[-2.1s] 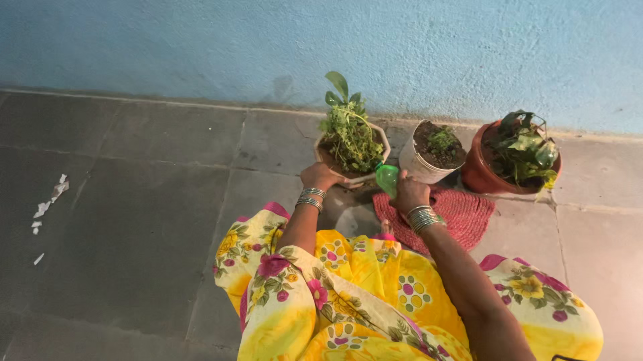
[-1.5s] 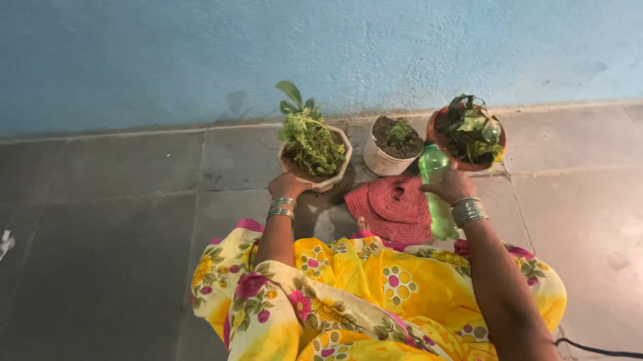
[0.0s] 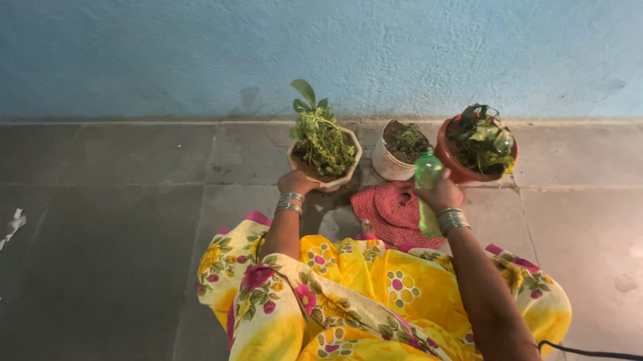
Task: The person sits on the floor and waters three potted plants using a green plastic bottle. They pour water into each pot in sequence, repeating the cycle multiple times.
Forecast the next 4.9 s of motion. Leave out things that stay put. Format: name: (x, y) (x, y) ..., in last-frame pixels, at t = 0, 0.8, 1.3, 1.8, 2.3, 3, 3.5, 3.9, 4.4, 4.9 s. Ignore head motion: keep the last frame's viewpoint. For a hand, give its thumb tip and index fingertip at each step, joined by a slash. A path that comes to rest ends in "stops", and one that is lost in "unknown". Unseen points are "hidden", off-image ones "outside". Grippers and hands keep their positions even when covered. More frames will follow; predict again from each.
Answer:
green plastic bottle: (430, 193) (370, 194) (372, 192) (389, 198) (456, 204) (437, 196) (368, 193) (367, 194) (403, 194) (433, 193)
right hand: (413, 191)/(447, 171) (364, 207)/(376, 175) (364, 204)/(376, 178) (374, 199)/(399, 172) (441, 195)/(478, 190) (421, 194)/(460, 175) (361, 207)/(374, 177) (362, 209)/(374, 181) (386, 195)/(415, 168) (417, 191)/(448, 167)

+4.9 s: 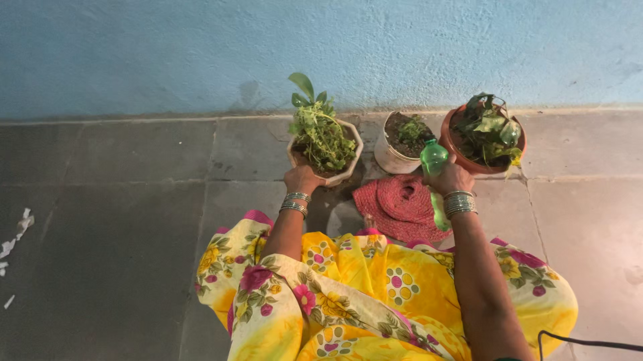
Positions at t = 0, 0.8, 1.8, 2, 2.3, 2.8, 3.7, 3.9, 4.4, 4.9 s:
green plastic bottle: (439, 185) (442, 180) (448, 189) (436, 182) (386, 186) (379, 187) (452, 186) (457, 193) (451, 193) (432, 195)
right hand: (422, 182)/(454, 157) (423, 176)/(466, 157) (432, 182)/(473, 172) (415, 179)/(454, 161) (373, 191)/(393, 161) (369, 201)/(380, 164) (434, 180)/(477, 169) (442, 188)/(479, 178) (439, 181)/(459, 181) (415, 192)/(449, 172)

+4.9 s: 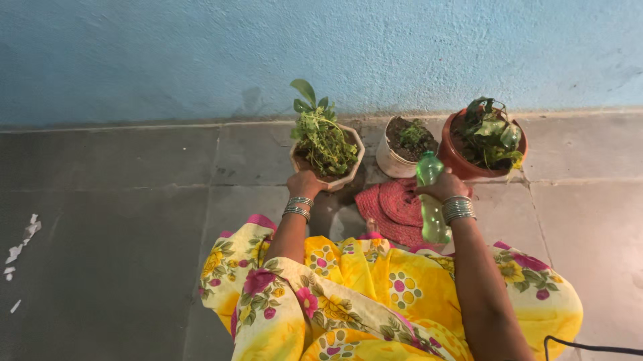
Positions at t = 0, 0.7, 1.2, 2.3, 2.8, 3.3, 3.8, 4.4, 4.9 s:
green plastic bottle: (433, 197) (397, 188) (370, 193) (463, 200) (455, 198) (450, 195) (450, 191) (430, 198) (396, 186)
left hand: (329, 188)/(312, 184) (326, 186)/(311, 183) (327, 186)/(310, 185) (325, 171)/(303, 171) (333, 123)/(292, 119) (320, 131)/(319, 115) (326, 124)/(327, 117) (338, 146)/(335, 137) (315, 143)/(314, 140)
right hand: (416, 194)/(449, 173) (386, 198)/(406, 172) (366, 207)/(376, 171) (447, 195)/(486, 181) (438, 195)/(475, 181) (433, 193)/(468, 178) (431, 190)/(467, 171) (411, 199)/(442, 177) (382, 194)/(401, 156)

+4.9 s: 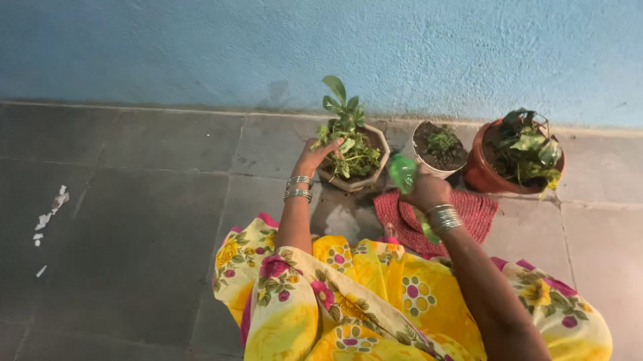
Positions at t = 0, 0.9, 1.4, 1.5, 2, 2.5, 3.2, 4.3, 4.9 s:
green plastic bottle: (415, 194) (378, 179) (384, 171) (384, 170) (383, 165) (387, 158) (384, 167) (389, 181) (395, 177)
left hand: (339, 143)/(337, 140) (327, 131)/(332, 132) (333, 118)/(335, 121) (337, 119)/(342, 127) (347, 138)/(346, 126) (344, 132)/(344, 127) (345, 133)/(341, 125) (338, 131)/(327, 127) (321, 125)/(323, 125)
right hand: (399, 200)/(423, 164) (368, 195)/(382, 150) (367, 182)/(385, 141) (370, 182)/(386, 140) (373, 178)/(384, 133) (378, 169)/(390, 127) (375, 179)/(386, 143) (377, 191)/(391, 155) (381, 187)/(399, 155)

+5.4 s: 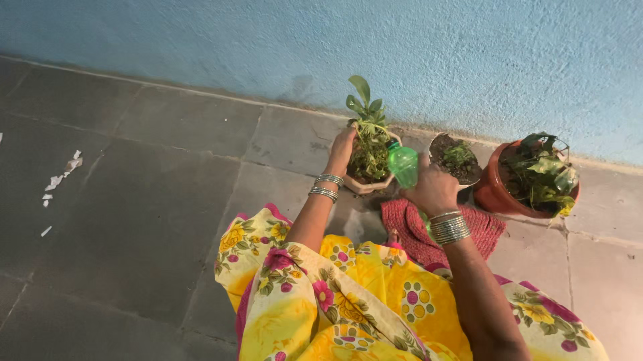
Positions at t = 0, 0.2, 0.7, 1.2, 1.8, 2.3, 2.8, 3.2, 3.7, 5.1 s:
green plastic bottle: (415, 186) (420, 186) (412, 195) (406, 183) (412, 189) (413, 193) (425, 195) (439, 194) (458, 195) (500, 205)
left hand: (354, 126)/(360, 133) (355, 127)/(363, 128) (364, 149)/(357, 145) (368, 146)/(366, 143) (371, 144)/(366, 135) (367, 140)/(363, 135) (369, 140)/(362, 131) (354, 129)/(347, 119) (399, 159)/(404, 156) (368, 125)/(344, 103)
right hand: (398, 192)/(424, 154) (404, 192)/(429, 160) (400, 205)/(417, 172) (392, 193)/(413, 159) (397, 197)/(418, 167) (394, 197)/(417, 165) (408, 200)/(432, 168) (422, 197)/(451, 161) (440, 199)/(468, 166) (475, 205)/(511, 179)

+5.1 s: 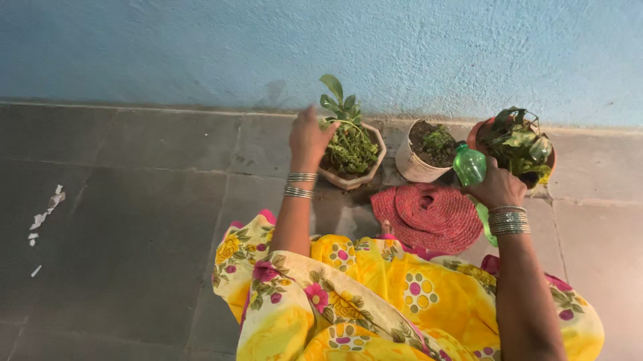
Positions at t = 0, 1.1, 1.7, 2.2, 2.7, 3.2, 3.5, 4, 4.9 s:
green plastic bottle: (479, 187) (490, 196) (503, 202) (475, 199) (419, 199) (383, 189) (394, 194) (439, 201) (465, 200)
left hand: (338, 124)/(311, 105) (332, 122)/(315, 115) (334, 123)/(317, 115) (333, 126)/(314, 118) (310, 122)/(300, 119) (306, 169)/(304, 171) (322, 176)/(314, 172) (345, 194)/(335, 191) (353, 196)/(342, 198)
right hand: (455, 190)/(487, 159) (470, 187)/(519, 172) (490, 190)/(521, 194) (455, 192)/(497, 183) (404, 203)/(430, 168) (373, 201)/(387, 165) (380, 202)/(400, 171) (420, 200)/(452, 182) (458, 188)/(484, 192)

